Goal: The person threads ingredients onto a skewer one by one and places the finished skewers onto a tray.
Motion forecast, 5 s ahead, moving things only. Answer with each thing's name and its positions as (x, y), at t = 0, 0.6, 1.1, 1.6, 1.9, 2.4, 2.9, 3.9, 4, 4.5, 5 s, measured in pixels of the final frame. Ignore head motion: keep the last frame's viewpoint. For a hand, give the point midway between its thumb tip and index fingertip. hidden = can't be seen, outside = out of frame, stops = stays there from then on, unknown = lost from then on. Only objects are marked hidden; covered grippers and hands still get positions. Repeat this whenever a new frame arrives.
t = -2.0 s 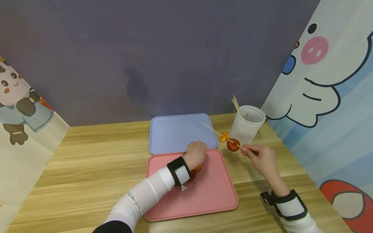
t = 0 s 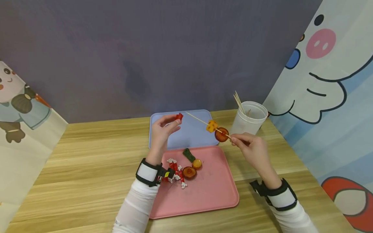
wooden skewer with toy mushroom and yellow piece: (212, 126) (208, 126) (208, 127) (208, 127) (207, 128) (206, 129) (206, 128) (204, 130) stops
small red toy meat piece: (180, 117) (173, 110) (174, 110) (172, 112) (172, 113) (173, 113) (176, 114) (191, 121) (193, 122) (195, 124) (196, 124)
left hand: (179, 118) (169, 111) (171, 111) (170, 112) (169, 113) (170, 113) (174, 115) (188, 122) (191, 123) stops
right hand: (234, 139) (230, 138) (231, 139) (231, 139) (230, 140) (230, 140) (230, 140) (227, 142) stops

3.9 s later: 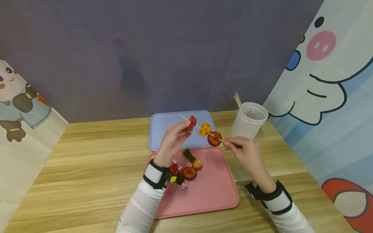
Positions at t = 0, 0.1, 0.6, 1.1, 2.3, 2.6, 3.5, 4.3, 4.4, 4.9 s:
small red toy meat piece: (192, 121) (194, 122) (197, 124) (197, 125) (203, 119) (203, 119) (201, 121) (201, 123) stops
left hand: (189, 123) (192, 124) (194, 125) (195, 125) (151, 127) (143, 133) (132, 139) stops
right hand: (228, 143) (228, 143) (227, 143) (227, 143) (223, 136) (222, 134) (219, 135) (209, 142) stops

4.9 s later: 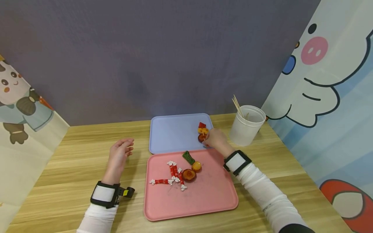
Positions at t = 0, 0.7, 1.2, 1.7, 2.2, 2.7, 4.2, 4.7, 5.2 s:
thin wooden skewer: (247, 116) (247, 116) (247, 116) (247, 116) (247, 116) (247, 117) (253, 120) (257, 120) (261, 123)
left hand: (133, 140) (134, 140) (134, 140) (144, 136) (156, 132) (165, 130) (168, 127) (172, 127) (178, 127)
right hand: (207, 145) (208, 144) (210, 140) (238, 122) (251, 118) (256, 118) (271, 113) (287, 115) (287, 119)

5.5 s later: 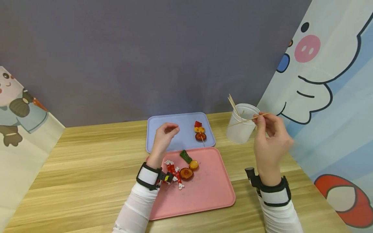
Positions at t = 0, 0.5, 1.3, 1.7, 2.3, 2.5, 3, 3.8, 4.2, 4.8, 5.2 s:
thin wooden skewer: (243, 122) (218, 131) (207, 135) (207, 134) (184, 126) (173, 117) (174, 124) (177, 122) (188, 118) (207, 128) (210, 130)
left hand: (180, 127) (194, 132) (200, 145) (199, 144) (188, 131) (185, 128) (182, 127) (186, 128) (191, 143) (190, 169) (188, 175)
right hand: (263, 115) (239, 119) (220, 127) (219, 126) (211, 131) (209, 133) (204, 140) (205, 140) (214, 137) (233, 141) (237, 141)

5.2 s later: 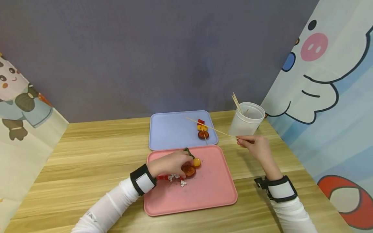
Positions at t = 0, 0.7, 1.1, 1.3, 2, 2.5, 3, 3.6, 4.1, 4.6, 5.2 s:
thin wooden skewer: (213, 129) (214, 129) (215, 129) (215, 129) (211, 123) (209, 121) (211, 124) (211, 127) stops
round brown toy mushroom: (189, 171) (189, 171) (189, 171) (189, 170) (181, 140) (174, 124) (169, 120) stops
left hand: (191, 173) (191, 174) (191, 174) (192, 173) (184, 142) (178, 124) (174, 120) (172, 117) stops
right hand: (241, 140) (241, 140) (242, 140) (242, 140) (240, 133) (239, 131) (240, 132) stops

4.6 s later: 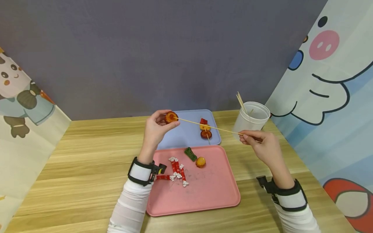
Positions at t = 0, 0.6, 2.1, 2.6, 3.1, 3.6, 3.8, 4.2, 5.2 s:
thin wooden skewer: (215, 127) (216, 127) (208, 128) (206, 129) (199, 128) (196, 128) stops
round brown toy mushroom: (171, 118) (172, 118) (174, 117) (175, 117) (183, 121) (198, 131) (198, 131) (197, 131) (201, 135)
left hand: (176, 117) (175, 116) (176, 117) (177, 117) (187, 121) (203, 132) (203, 131) (202, 132) (205, 137)
right hand: (245, 135) (246, 135) (238, 140) (236, 141) (232, 144) (226, 146) (225, 146) (224, 147) (221, 149)

